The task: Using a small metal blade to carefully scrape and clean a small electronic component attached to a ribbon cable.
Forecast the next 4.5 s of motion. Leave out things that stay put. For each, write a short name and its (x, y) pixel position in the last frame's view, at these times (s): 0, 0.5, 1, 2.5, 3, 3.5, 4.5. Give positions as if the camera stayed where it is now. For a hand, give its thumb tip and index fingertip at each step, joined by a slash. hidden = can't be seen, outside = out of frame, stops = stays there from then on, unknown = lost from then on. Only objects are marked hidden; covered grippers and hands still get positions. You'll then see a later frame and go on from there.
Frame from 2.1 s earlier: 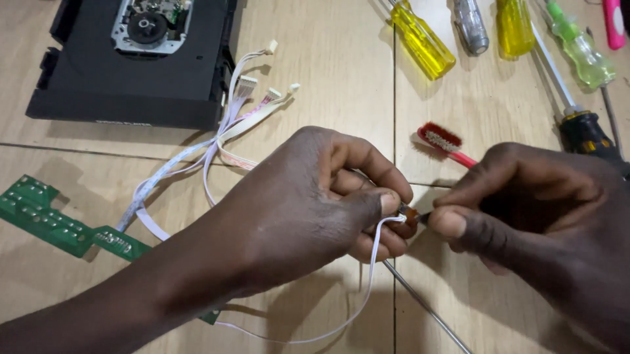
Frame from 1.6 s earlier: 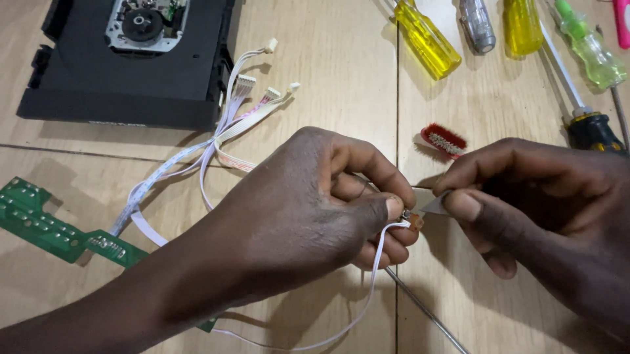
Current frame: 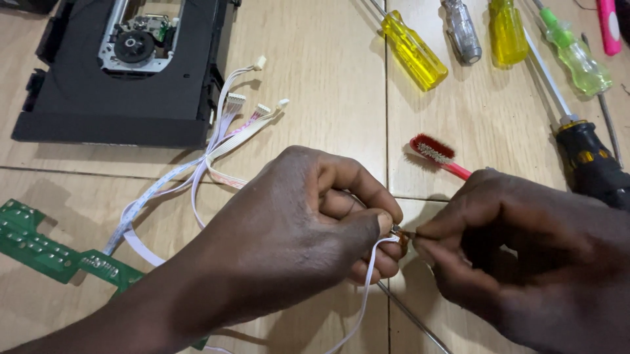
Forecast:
small brown switch board on ribbon cable: (399, 236) (400, 235) (400, 238) (398, 236) (400, 238) (400, 240) (407, 290)
left hand: (382, 219)/(400, 233) (386, 220)/(401, 234) (386, 220)/(402, 236) (388, 217)/(401, 235) (387, 219)/(402, 236) (391, 221)/(405, 236) (399, 255)/(402, 225)

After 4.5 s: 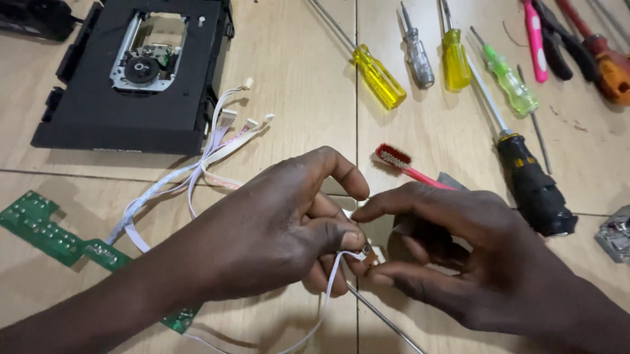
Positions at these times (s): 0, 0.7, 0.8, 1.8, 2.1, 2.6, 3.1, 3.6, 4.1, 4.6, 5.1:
small brown switch board on ribbon cable: (368, 256) (425, 285) (434, 284) outside (383, 324) (404, 330) (410, 336) (413, 332) (415, 334) (419, 336) (413, 325)
left hand: (362, 228)/(366, 207) outside outside outside (364, 348)/(398, 309) outside/(420, 334) outside/(422, 337) outside/(416, 326) outside/(418, 327) outside/(420, 330) outside/(408, 320)
right hand: (369, 279)/(356, 227) (409, 318)/(424, 261) (417, 321)/(439, 263) outside/(416, 304) outside/(447, 335) outside/(435, 345) outside/(431, 341) outside/(433, 337) outside/(430, 337) outside/(431, 340) outside/(431, 343)

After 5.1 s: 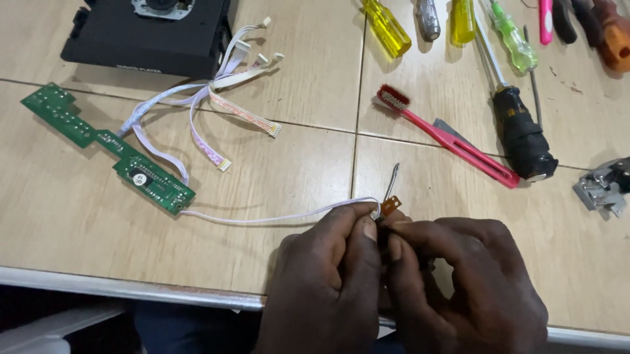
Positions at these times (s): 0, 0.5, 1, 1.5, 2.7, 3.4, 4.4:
small brown switch board on ribbon cable: (388, 208) (390, 208) (386, 208) (386, 207) (385, 207) (381, 202) (393, 231)
left hand: (368, 224)/(386, 211) (370, 223)/(392, 213) (366, 221)/(387, 213) (366, 219)/(389, 212) (365, 217)/(392, 229) (362, 213)/(391, 228) (380, 233)/(390, 271)
right hand: (400, 241)/(401, 219) (404, 235)/(406, 221) (402, 239)/(405, 218) (400, 236)/(403, 219) (401, 226)/(397, 216) (417, 230)/(410, 212) (412, 236)/(417, 225)

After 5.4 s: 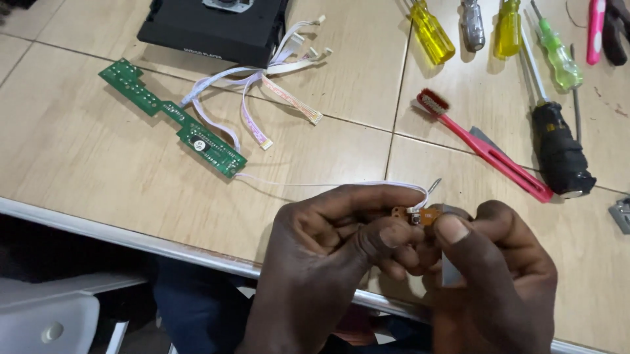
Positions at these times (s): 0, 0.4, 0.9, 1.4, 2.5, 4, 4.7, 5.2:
small brown switch board on ribbon cable: (415, 215) (401, 215) (396, 214) (395, 212) (397, 211) (398, 212) (400, 214) (400, 218)
small metal blade: (451, 269) (461, 210) (415, 221) stops
left hand: (409, 220)/(419, 196) (389, 201)/(405, 197) (388, 199)/(405, 202) (392, 203)/(405, 204) (391, 203)/(407, 209) (394, 206)/(407, 208) (396, 208)/(410, 213) (396, 209)/(411, 213)
right hand: (449, 224)/(475, 256) (453, 214)/(470, 209) (422, 224)/(432, 220) (415, 226)/(427, 222) (417, 221)/(426, 220) (417, 222)/(425, 226) (421, 223)/(426, 227) (421, 225)/(426, 226)

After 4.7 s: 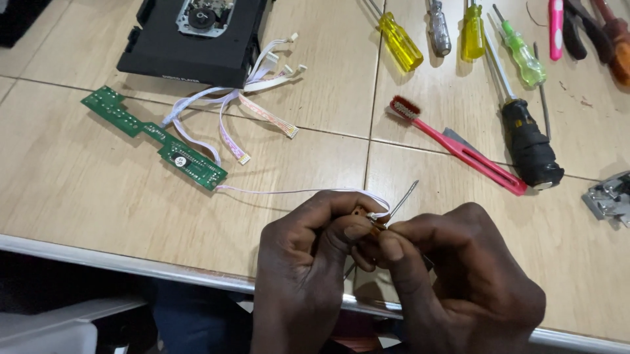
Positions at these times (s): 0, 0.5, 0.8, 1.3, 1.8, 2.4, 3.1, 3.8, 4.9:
small brown switch board on ribbon cable: (370, 219) (371, 223) (373, 221) (370, 221) (369, 219) (381, 230) (381, 226) stops
small metal blade: (381, 226) (382, 229) (383, 229) (380, 230) (380, 225) (407, 232) (396, 227) (398, 224) (400, 215)
left hand: (364, 215)/(381, 217) (364, 215)/(382, 217) (366, 213)/(383, 218) (363, 213)/(381, 216) (364, 214)/(379, 215) (370, 216)/(379, 221) (368, 218)/(372, 233) (367, 215)/(378, 224) (369, 225)/(384, 207)
right hand: (389, 227)/(395, 230) (389, 229)/(395, 229) (392, 232)/(396, 230) (388, 231)/(392, 232) (391, 227)/(392, 230) (424, 229)/(424, 233) (404, 233)/(411, 225) (409, 230)/(416, 221) (406, 221)/(415, 213)

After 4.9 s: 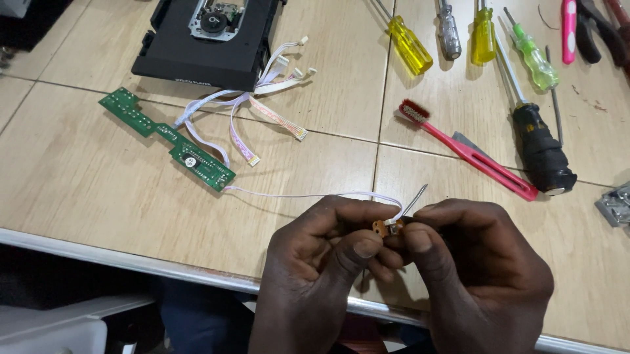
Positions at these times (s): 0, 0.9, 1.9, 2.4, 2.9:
small metal blade: (408, 220) (412, 223) (394, 237) stops
right hand: (413, 226)/(422, 219) (415, 229)/(427, 221) (406, 243)/(418, 238) (408, 239)/(419, 243) (414, 239)/(423, 245)

